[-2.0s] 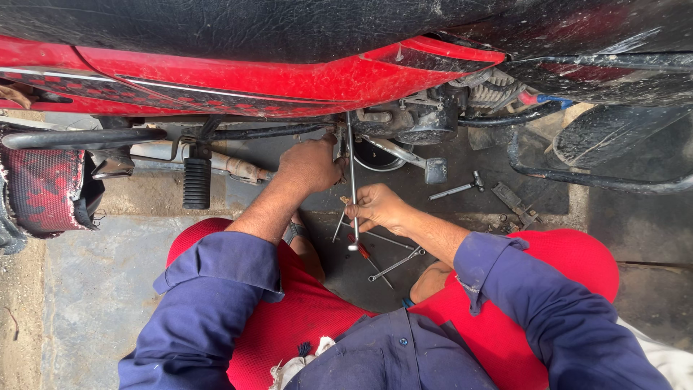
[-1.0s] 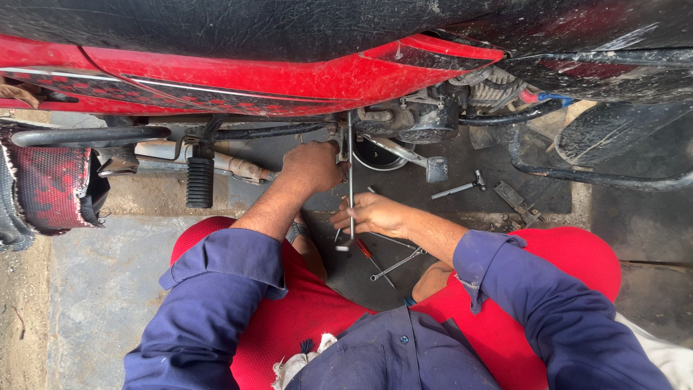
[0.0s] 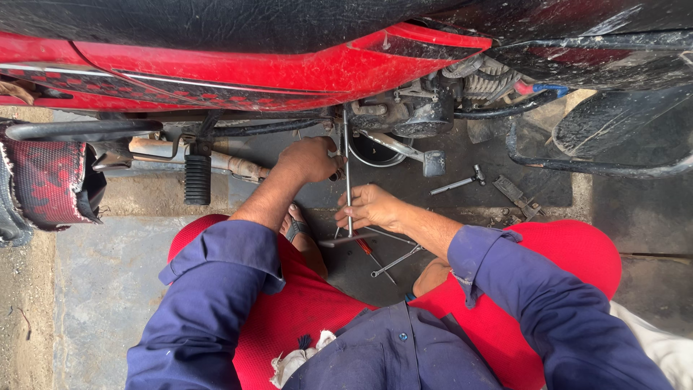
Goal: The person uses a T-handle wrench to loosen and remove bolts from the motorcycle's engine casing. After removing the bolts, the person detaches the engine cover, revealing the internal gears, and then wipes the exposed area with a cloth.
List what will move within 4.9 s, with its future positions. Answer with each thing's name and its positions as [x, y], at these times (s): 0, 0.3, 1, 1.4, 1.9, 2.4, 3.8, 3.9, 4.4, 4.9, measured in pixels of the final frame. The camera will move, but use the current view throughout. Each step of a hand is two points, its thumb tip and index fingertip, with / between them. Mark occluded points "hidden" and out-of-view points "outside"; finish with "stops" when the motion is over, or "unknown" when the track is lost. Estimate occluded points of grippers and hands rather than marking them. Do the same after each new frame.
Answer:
long steel T-handle wrench: [348, 173] [348, 177] [359, 190] [365, 186] [361, 188] [346, 186] [340, 187] stops
left hand: [344, 163]/[329, 150] [350, 148]/[343, 150] [361, 154]/[359, 136] [366, 130]/[364, 124] [356, 130]/[345, 111] [354, 130]/[350, 110] [353, 136]/[347, 117] stops
right hand: [345, 209]/[341, 205] [340, 197]/[339, 204] [351, 210]/[345, 203] [357, 200]/[351, 191] [357, 208]/[350, 198] [340, 198]/[329, 193] [331, 205]/[326, 210] [333, 211]/[330, 207] [331, 213]/[331, 206] [336, 210]/[332, 204]

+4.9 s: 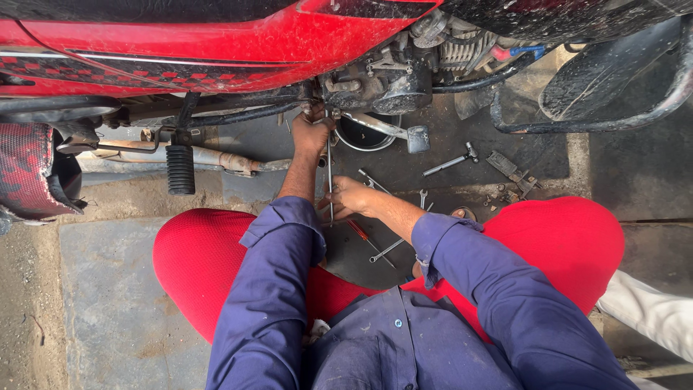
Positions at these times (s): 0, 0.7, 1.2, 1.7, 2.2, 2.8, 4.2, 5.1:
long steel T-handle wrench: [329, 168] [359, 167] [366, 166] [359, 172] [351, 165] [346, 166] [347, 162] [433, 163]
left hand: [336, 116]/[330, 98] [336, 112]/[337, 103] [358, 119]/[359, 101] [358, 118]/[352, 103] [353, 114]/[351, 101] [350, 114]/[347, 103] [352, 112]/[350, 100] [350, 103]/[354, 109]
right hand: [328, 193]/[324, 188] [352, 191]/[349, 188] [365, 190]/[358, 184] [350, 187]/[344, 174] [338, 182]/[332, 176] [337, 178]/[342, 179] [336, 180]/[344, 181] [437, 199]/[425, 192]

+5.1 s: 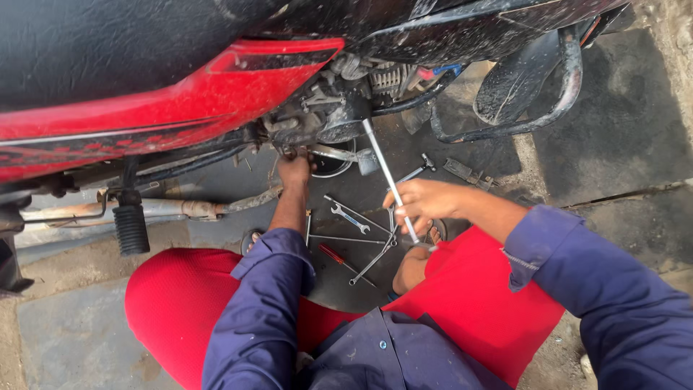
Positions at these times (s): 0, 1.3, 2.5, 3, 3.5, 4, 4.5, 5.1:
long steel T-handle wrench: [390, 182] [389, 162] [391, 162] [390, 164] [389, 164] [387, 166] [385, 166] [395, 176]
left hand: [304, 139]/[310, 143] [385, 126]/[387, 145] [390, 132]/[386, 148] [391, 131]/[386, 147] [398, 135]/[392, 152] [402, 142]/[400, 149] [404, 144]/[402, 149] [404, 160]/[398, 165]
right hand: [399, 216]/[388, 211] [395, 182]/[380, 179] [386, 193]/[387, 193] [378, 188]/[374, 199] [379, 183]/[381, 191] [386, 184]/[381, 190] [389, 178]/[380, 186] [396, 194]/[391, 193]

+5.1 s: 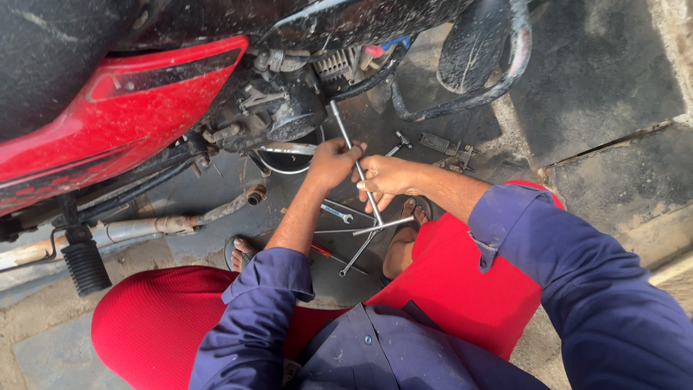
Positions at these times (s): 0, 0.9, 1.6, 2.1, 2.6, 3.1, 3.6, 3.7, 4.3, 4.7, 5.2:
left hand: [362, 146]/[359, 151] [339, 157]/[322, 177] [337, 157]/[321, 169] [336, 157]/[320, 167] [338, 157]/[322, 179] [339, 158]/[321, 177] [336, 157]/[325, 172] [330, 155]/[325, 167] [310, 133]/[313, 126] [319, 131]/[322, 120] [317, 131]/[319, 121]
right hand: [360, 183]/[356, 182] [349, 177]/[349, 173] [342, 190]/[346, 187] [335, 176]/[342, 188] [346, 184]/[350, 195] [347, 184]/[351, 191] [353, 197]/[356, 194] [356, 197]/[359, 194] [359, 187]/[356, 182] [357, 176]/[355, 171] [362, 175]/[359, 171]

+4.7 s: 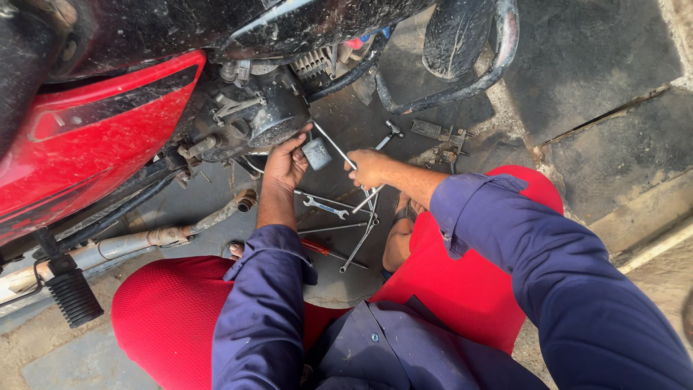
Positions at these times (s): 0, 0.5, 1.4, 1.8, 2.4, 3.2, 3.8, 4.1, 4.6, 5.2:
long steel T-handle wrench: [342, 155] [339, 154] [334, 173] [334, 167] [336, 170] [334, 166] [335, 170] [336, 169] [337, 167] [357, 194]
right hand: [349, 175]/[347, 169] [354, 172]/[351, 168] [327, 196]/[318, 190] [331, 187]/[327, 180] [329, 189]/[319, 182] [328, 176]/[332, 179] [329, 181]/[327, 177] [332, 189]/[338, 182] [328, 180]/[338, 183] [370, 212]/[368, 209]

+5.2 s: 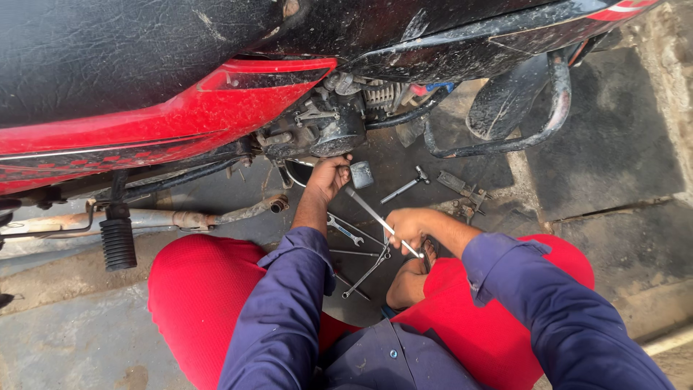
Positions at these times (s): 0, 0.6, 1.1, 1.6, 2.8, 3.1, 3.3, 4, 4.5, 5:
long steel T-handle wrench: [382, 222] [354, 235] [348, 204] [344, 200] [340, 209] [339, 205] [339, 206] [333, 206] stops
left hand: [352, 155]/[354, 149] [329, 147]/[329, 142] [319, 150]/[319, 143] [319, 149]/[322, 148] [329, 156]/[323, 147] stops
right hand: [391, 241]/[389, 239] [368, 259]/[366, 258] [349, 219]/[347, 216] [342, 210]/[337, 205] [331, 213]/[327, 208] [338, 211]/[332, 210] [338, 210]/[333, 209] [330, 221]/[333, 217] [324, 226]/[330, 223] [327, 229]/[328, 222]

